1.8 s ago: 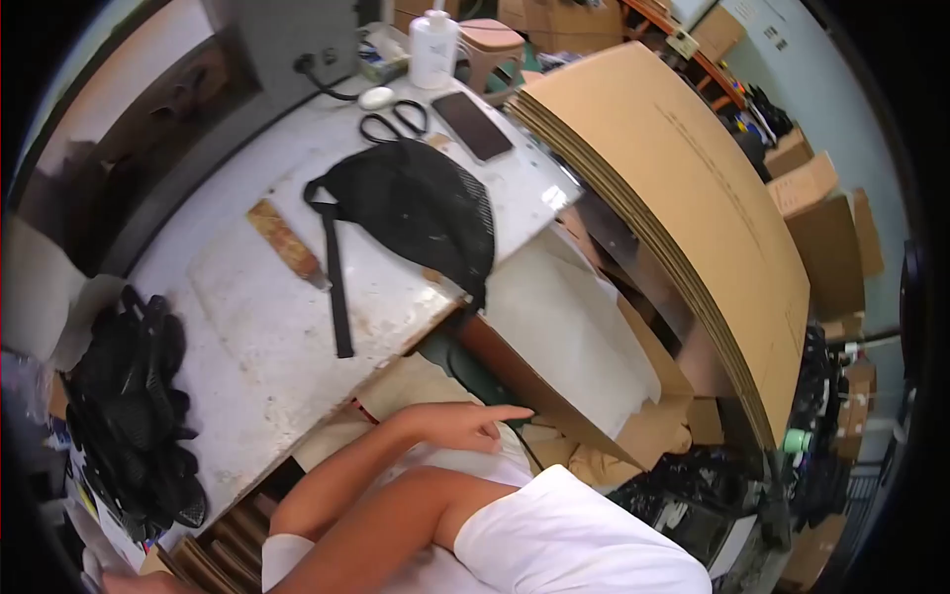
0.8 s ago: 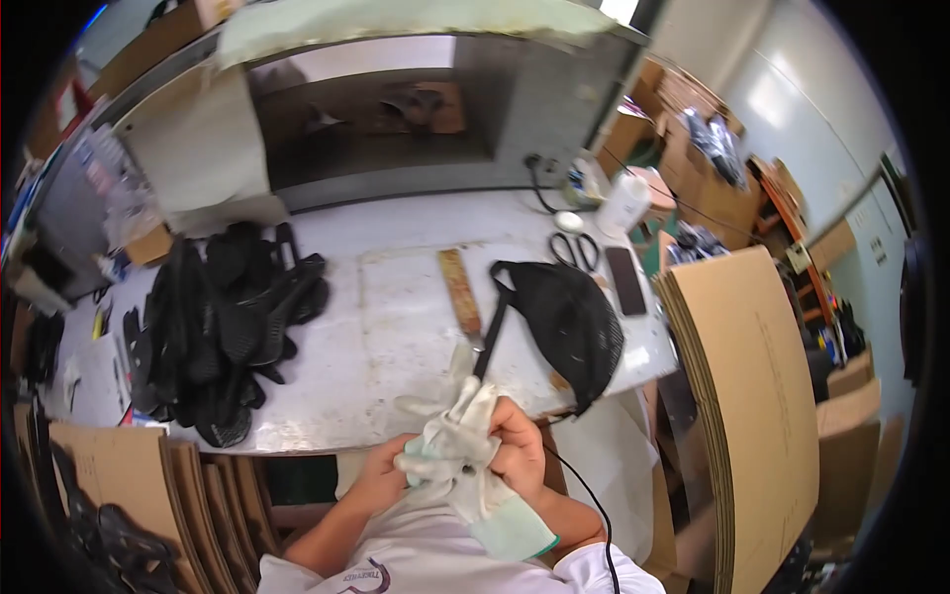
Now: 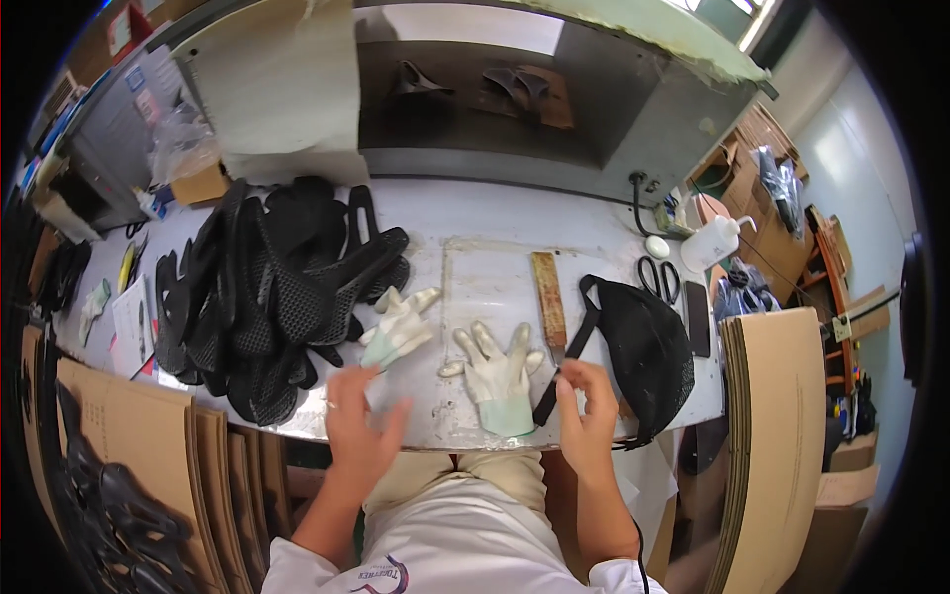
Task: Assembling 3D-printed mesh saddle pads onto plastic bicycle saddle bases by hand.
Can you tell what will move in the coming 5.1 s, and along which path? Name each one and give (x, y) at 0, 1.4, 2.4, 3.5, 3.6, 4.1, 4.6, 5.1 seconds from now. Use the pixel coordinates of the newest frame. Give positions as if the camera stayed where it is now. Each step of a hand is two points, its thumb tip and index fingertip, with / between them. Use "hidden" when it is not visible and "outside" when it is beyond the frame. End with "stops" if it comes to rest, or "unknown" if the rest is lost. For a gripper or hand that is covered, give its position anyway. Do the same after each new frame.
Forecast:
left hand: (397, 402)/(375, 370) (438, 428)/(442, 418) (417, 432)/(425, 441) (468, 387)/(540, 393) (500, 396)/(528, 368) (450, 353)/(506, 305) (484, 357)/(463, 287) (224, 413)/(305, 335)
right hand: (557, 389)/(564, 369) (472, 431)/(485, 431) (463, 489)/(454, 470) (441, 502)/(443, 493) (444, 503)/(447, 495) (449, 500)/(446, 498) (443, 499)/(443, 497) (455, 459)/(455, 443)

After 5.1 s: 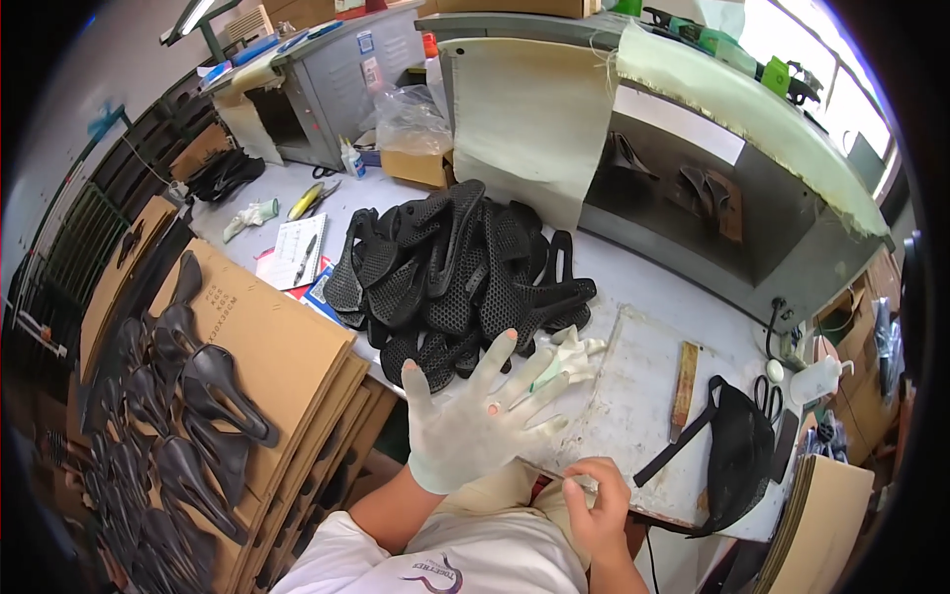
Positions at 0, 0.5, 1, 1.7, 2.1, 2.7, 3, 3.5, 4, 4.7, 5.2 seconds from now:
left hand: (403, 362)/(512, 331) (508, 399)/(521, 382) (580, 433)/(581, 423) (575, 462)/(563, 438) (556, 450)/(550, 440) (580, 461)/(590, 449) (567, 489)/(593, 476) (587, 499)/(605, 494) (580, 521)/(602, 513) (561, 522)/(571, 511) (587, 486)/(584, 475)
right hand: (567, 483)/(574, 469) (555, 478)/(564, 465) (562, 482)/(568, 463) (563, 494)/(576, 439) (576, 480)/(587, 441) (570, 480)/(569, 463) (624, 442)/(615, 427) (644, 426)/(606, 388) (641, 387)/(600, 365) (548, 433)/(578, 372) (536, 423)/(545, 387)

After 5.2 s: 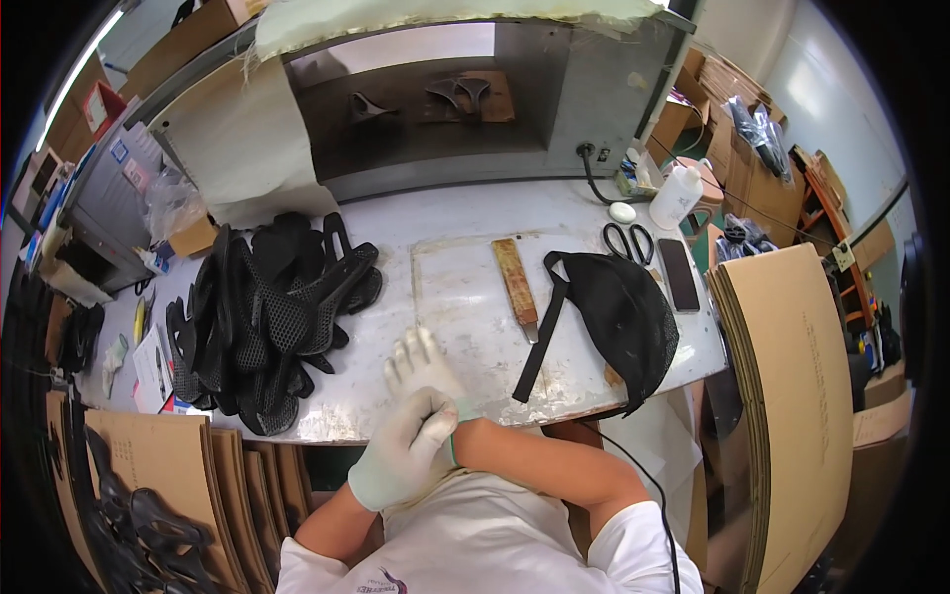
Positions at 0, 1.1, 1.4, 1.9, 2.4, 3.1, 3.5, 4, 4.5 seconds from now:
left hand: (456, 433)/(450, 424) (468, 438)/(459, 437) (454, 436)/(434, 427) (377, 330)/(378, 328) (439, 356)/(432, 344) (315, 306)/(329, 289) (320, 298)/(336, 290) (479, 492)/(496, 419) (447, 411)/(420, 342)
right hand: (403, 394)/(392, 357) (476, 259)/(458, 265) (390, 325)/(399, 289) (406, 343)/(416, 314) (404, 406)/(412, 396) (385, 411)/(383, 393) (404, 420)/(399, 408) (446, 387)/(448, 336) (506, 389)/(534, 326)

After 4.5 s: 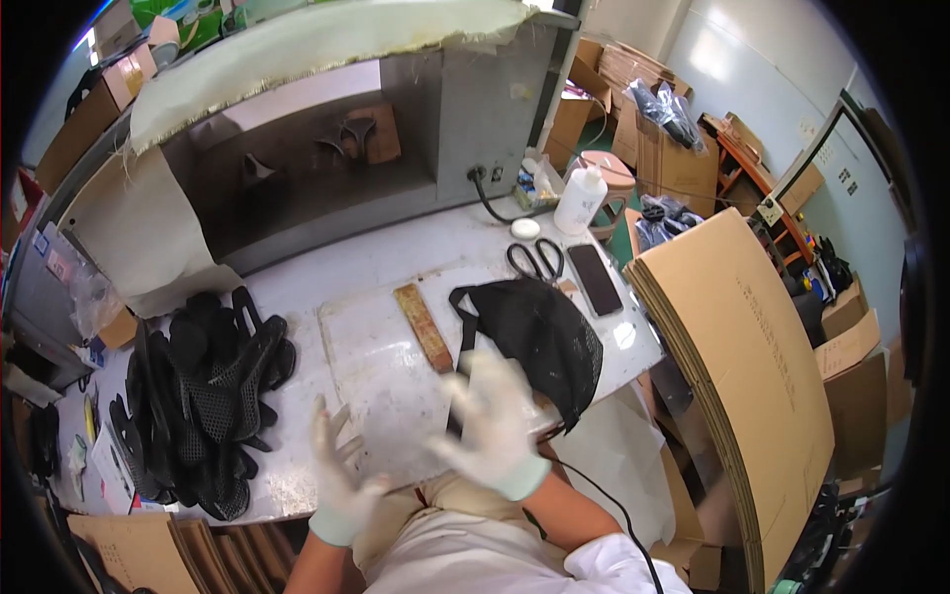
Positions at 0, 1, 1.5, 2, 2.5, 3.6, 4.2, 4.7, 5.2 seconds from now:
black waist bag with strap: (542, 339) (533, 308) stops
knife with flat brown handle: (423, 330) (423, 330) (423, 330) (424, 310) (450, 282) stops
black mesh saddle pad: hidden hidden hidden hidden hidden (139, 434) (176, 343) (435, 382) (435, 403)
left hand: (384, 474)/(340, 414) (353, 462)/(341, 438) (367, 473)/(359, 449) (371, 470)/(356, 447) (357, 430)/(345, 401) (156, 427)/(144, 441) (178, 479)/(155, 443) (363, 280)/(351, 260) (382, 174)/(345, 149)
right hand: (434, 442)/(445, 379) (560, 373)/(581, 315) (501, 400)/(513, 373) (435, 330)/(438, 306) (430, 376)/(429, 355) (414, 439)/(408, 425) (404, 431)/(398, 387) (487, 366)/(494, 360) (495, 396)/(498, 387)

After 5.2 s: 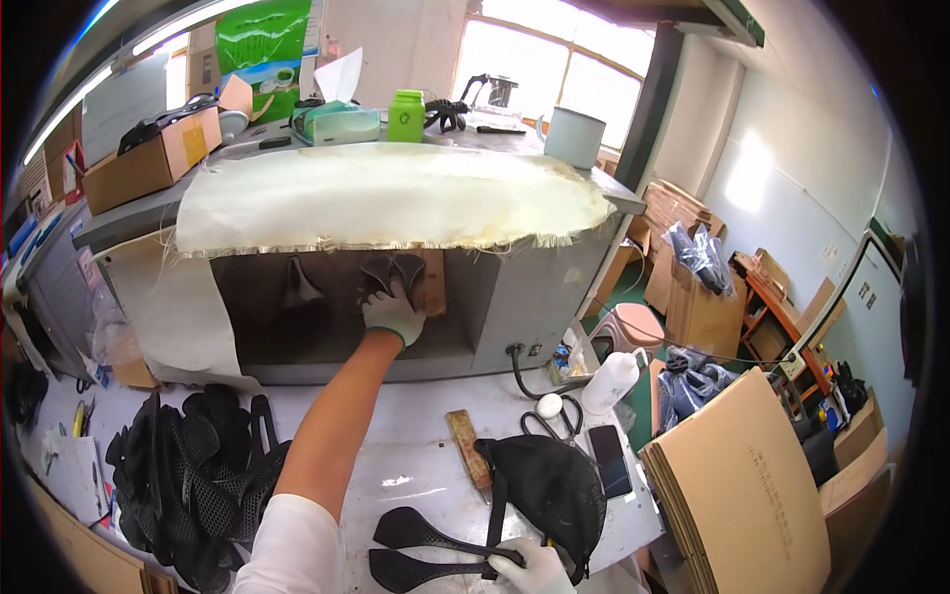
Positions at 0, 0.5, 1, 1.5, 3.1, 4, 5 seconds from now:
black mesh saddle pad: (393, 276) (369, 295) (365, 515) (365, 515) (365, 515) (363, 514) (274, 567)
black mesh saddle pad: (433, 549) (474, 548) (399, 317) (411, 278) stops
black plastic saddle base: (300, 287) (300, 287) (300, 287) (300, 287) (461, 537) (472, 551) outside
black plastic saddle base: hidden hidden hidden hidden (271, 513) (293, 296) (293, 296)
left hand: (425, 318)/(394, 282) (400, 358)/(374, 315) (327, 592)/(285, 561) outside/(289, 573) (234, 529)/(267, 529) (362, 547)/(377, 528) (264, 590)/(255, 578)
right hand: (493, 558)/(498, 550) (558, 530)/(534, 534) (484, 334)/(459, 337) (363, 305)/(363, 307) (508, 577)/(499, 547) outside outside

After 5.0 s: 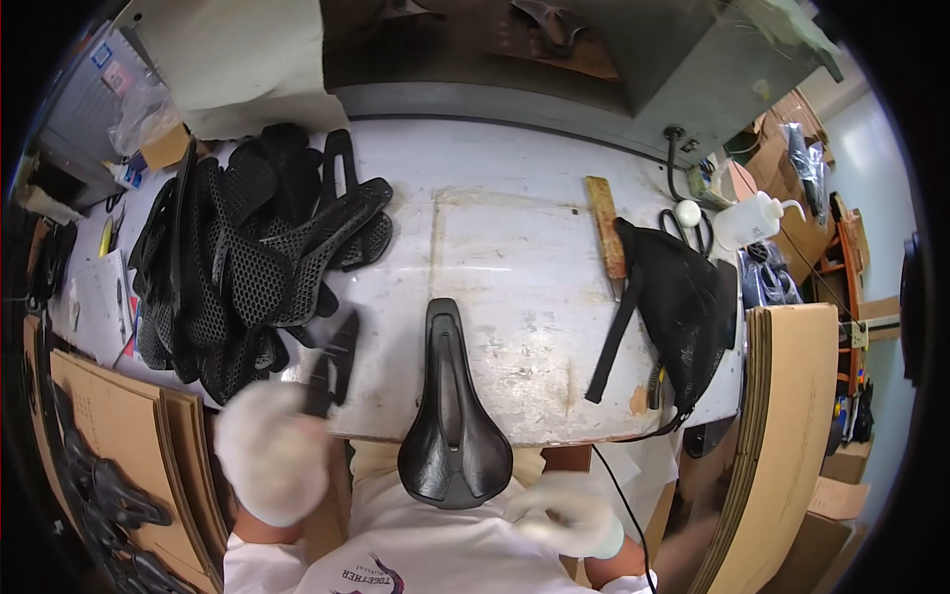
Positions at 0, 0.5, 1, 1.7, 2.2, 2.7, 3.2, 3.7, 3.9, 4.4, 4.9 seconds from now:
black mesh saddle pad: (330, 371) (444, 382) (447, 388) (451, 399) (446, 404) (458, 417) (456, 422) (456, 423) (456, 423) (456, 424) (464, 425)
black plastic saddle base: (451, 416) (444, 409) (448, 410) (449, 417) (445, 420) (449, 433) (448, 438) (449, 437) stops
left hand: (309, 411)/(297, 393) (413, 418)/(403, 343) (424, 410)/(417, 352) (434, 416)/(425, 357) (445, 394)/(438, 327) (441, 382)/(450, 321) stops
right hand: (516, 527)/(511, 509) (492, 408)/(477, 345) (477, 402)/(472, 353) (466, 421)/(469, 365) (463, 407)/(473, 354) (497, 517)/(480, 461) (492, 515)/(473, 473) (509, 510)/(485, 479) (512, 508)/(487, 473) (505, 520)/(482, 476) (481, 504)/(470, 473)

